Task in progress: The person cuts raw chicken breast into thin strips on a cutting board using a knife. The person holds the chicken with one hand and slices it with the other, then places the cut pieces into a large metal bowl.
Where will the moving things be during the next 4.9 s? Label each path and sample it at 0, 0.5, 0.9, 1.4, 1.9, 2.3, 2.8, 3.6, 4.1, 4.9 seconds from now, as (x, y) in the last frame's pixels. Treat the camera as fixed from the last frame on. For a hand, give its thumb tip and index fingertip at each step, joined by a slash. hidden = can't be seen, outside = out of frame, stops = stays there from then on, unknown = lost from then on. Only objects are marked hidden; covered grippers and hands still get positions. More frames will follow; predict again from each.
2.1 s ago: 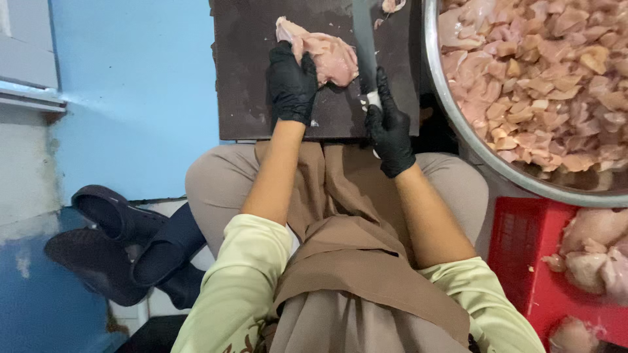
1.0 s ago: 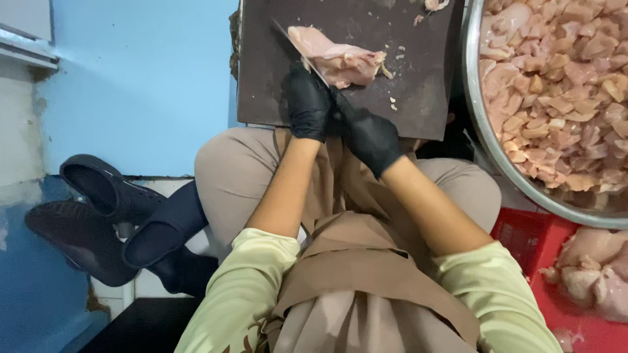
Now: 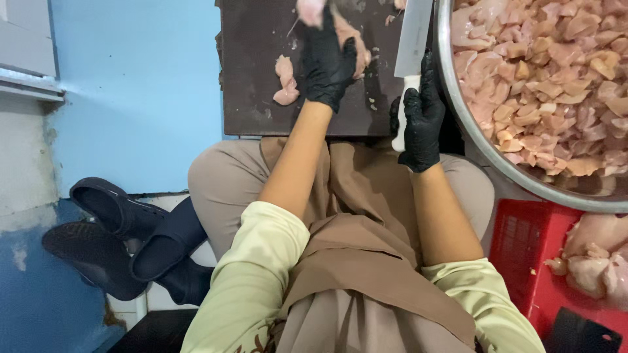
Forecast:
white-handled kitchen knife: (410, 57) (402, 64) (317, 80) (339, 74) (328, 84) (314, 97) (314, 96) (309, 97) (293, 75) (373, 75)
small chicken trimming: (286, 80) (302, 66) (296, 91) (314, 79) (305, 85) (306, 82) (306, 80) (301, 85) (296, 81) hidden
left hand: (348, 60)/(323, 34) (300, 66)/(286, 40) (287, 96)/(282, 82) (309, 90)/(312, 78) (306, 91)/(295, 75) (296, 91)/(296, 84) (293, 89)/(292, 79) (293, 89)/(286, 79) (291, 82)/(289, 75) (334, 73)/(329, 56)
right hand: (405, 95)/(426, 59) (398, 94)/(419, 62) (345, 134)/(339, 106) (354, 131)/(355, 95) (346, 138)/(343, 101) (336, 147)/(330, 111) (338, 147)/(332, 118) (331, 155)/(327, 117) (324, 130)/(309, 90) (374, 111)/(385, 78)

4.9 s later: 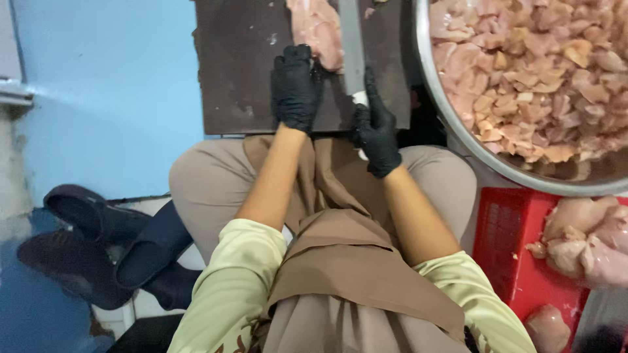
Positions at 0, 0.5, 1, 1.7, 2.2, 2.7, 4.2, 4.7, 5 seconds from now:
white-handled kitchen knife: (355, 71) (370, 71) (388, 68) (377, 73) (375, 76) (375, 74) (386, 74) (339, 78) (291, 83)
raw chicken breast: (319, 29) (319, 29) (345, 35) (320, 67) (322, 77) (310, 67) (322, 58) (302, 61) (307, 64)
left hand: (316, 69)/(310, 53) (340, 9)/(340, 9) (335, 31)/(314, 15) (299, 77)/(277, 38) (297, 93)/(295, 45) (296, 53)/(272, 28) (318, 63)/(311, 47) (271, 68)/(263, 61) (272, 70)/(268, 62)
right hand: (359, 107)/(367, 73) (365, 108)/(380, 72) (380, 104)/(402, 72) (373, 111)/(390, 75) (371, 112)/(389, 76) (372, 109)/(388, 76) (380, 110)/(402, 75) (345, 124)/(351, 90) (308, 149)/(306, 105)

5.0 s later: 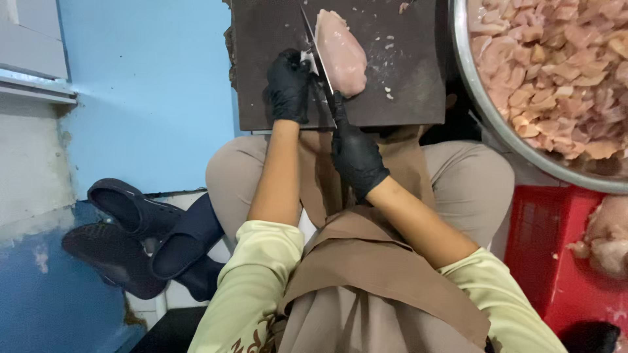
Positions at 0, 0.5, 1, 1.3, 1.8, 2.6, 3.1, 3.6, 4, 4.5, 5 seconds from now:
white-handled kitchen knife: (325, 75) (325, 61) (325, 62) (325, 65) (357, 92) (452, 56) (440, 59) (438, 59) (397, 65) (419, 68) (427, 68)
raw chicken breast: (341, 54) (345, 52) (345, 55) (345, 54) (347, 64) (347, 64) (346, 60) (337, 66) (352, 61) (349, 62) (330, 63)
small scrap of chicken fat: (307, 60) hidden hidden hidden (308, 39) outside hidden hidden hidden hidden hidden
left hand: (305, 62)/(301, 54) (322, 61)/(315, 58) (318, 63)/(313, 55) (316, 63)/(313, 58) (300, 38)/(299, 32) outside (365, 54)/(356, 48) (322, 48)/(308, 19) (365, 58)/(356, 42) (341, 80)/(357, 35) (321, 48)/(313, 29)
right hand: (341, 141)/(340, 96) (326, 106)/(335, 66) (332, 115)/(335, 74) (337, 126)/(337, 78) (369, 139)/(373, 105) (438, 92)/(459, 65) (427, 95)/(451, 65) (427, 96)/(452, 60) (404, 126)/(410, 83) (417, 108)/(432, 69) (422, 107)/(439, 70)

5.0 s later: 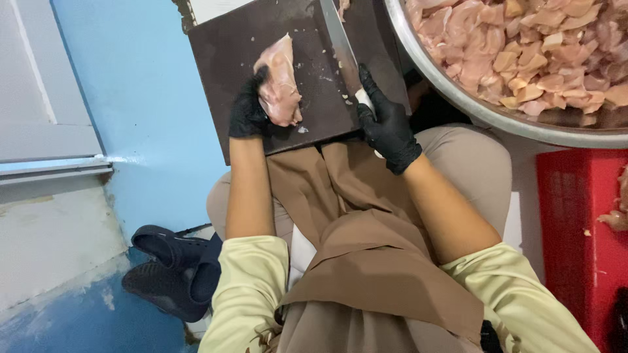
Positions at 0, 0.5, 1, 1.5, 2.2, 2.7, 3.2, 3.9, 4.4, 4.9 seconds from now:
white-handled kitchen knife: (351, 69) (353, 72) (351, 72) (350, 71) (353, 73) (352, 72) (351, 71) (338, 81) (319, 82) (315, 88)
raw chicken breast: (280, 82) (288, 81) (295, 80) (289, 74) (289, 73) (293, 70) (302, 62) (293, 75) (299, 75) (302, 75)
left hand: (263, 72)/(257, 56) (257, 84)/(254, 53) (297, 56)/(281, 36) (283, 51)/(270, 30) (265, 89)/(262, 80) (271, 81)/(267, 77) (276, 68)/(282, 67) (285, 79)/(273, 58) (291, 70)/(281, 43) (295, 71)/(285, 48)
right hand: (361, 106)/(362, 68) (363, 107)/(363, 66) (361, 106)/(360, 68) (361, 108)/(361, 68) (363, 105)/(366, 64) (362, 102)/(365, 62) (359, 105)/(362, 64) (353, 119)/(349, 79) (339, 138)/(336, 100) (336, 149)/(331, 103)

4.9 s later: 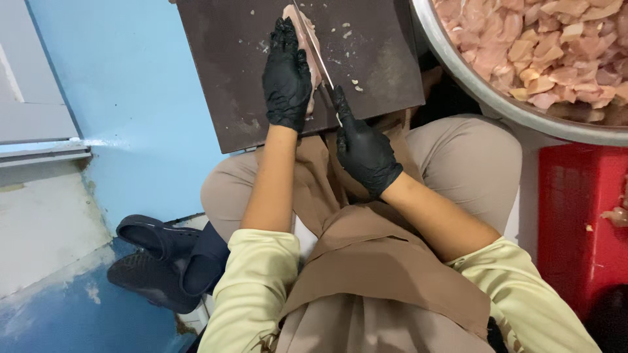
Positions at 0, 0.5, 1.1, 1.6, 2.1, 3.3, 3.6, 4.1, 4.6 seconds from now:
white-handled kitchen knife: (325, 71) (321, 67) (311, 65) (304, 53) (315, 66) (310, 54) (305, 49) (309, 60) (313, 56)
right hand: (344, 137)/(342, 87) (342, 127)/(338, 81) (331, 119)/(327, 65) (306, 106)/(315, 49) (325, 125)/(331, 84) (317, 101)/(321, 54) (316, 105)/(321, 49) (319, 115)/(319, 73) (323, 103)/(331, 63)

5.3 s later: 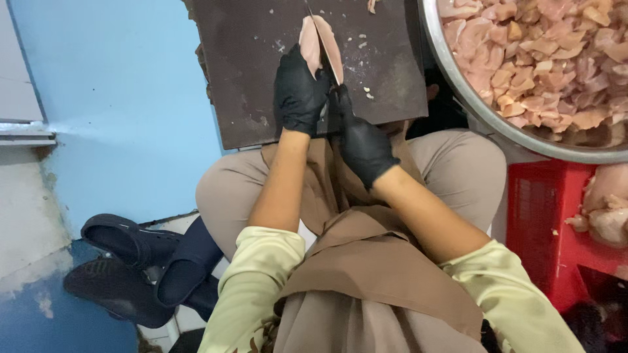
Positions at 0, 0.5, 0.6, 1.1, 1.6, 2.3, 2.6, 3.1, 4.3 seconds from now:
white-handled kitchen knife: (329, 69) (319, 40) (323, 47) (319, 83) (361, 67) (331, 70) (311, 74) stops
raw chicken breast: (314, 59) (293, 77) (290, 80) (290, 71) (297, 62) stops
thin raw chicken strip: hidden (326, 38) (327, 41) (328, 45) (341, 27) (347, 33) stops
left hand: (323, 71)/(306, 43) (294, 73)/(294, 67) (295, 74)/(290, 67) (295, 70)/(281, 58) (302, 67)/(278, 42) (295, 70)/(277, 52) (289, 67)/(284, 55) (292, 62)/(284, 50) (291, 61)/(282, 51)
right hand: (344, 127)/(346, 84) (318, 95)/(334, 44) (324, 94)/(335, 45) (342, 152)/(337, 105) (369, 117)/(376, 74) (346, 123)/(344, 81) (335, 139)/(333, 98) (340, 145)/(340, 105) (333, 127)/(344, 116)

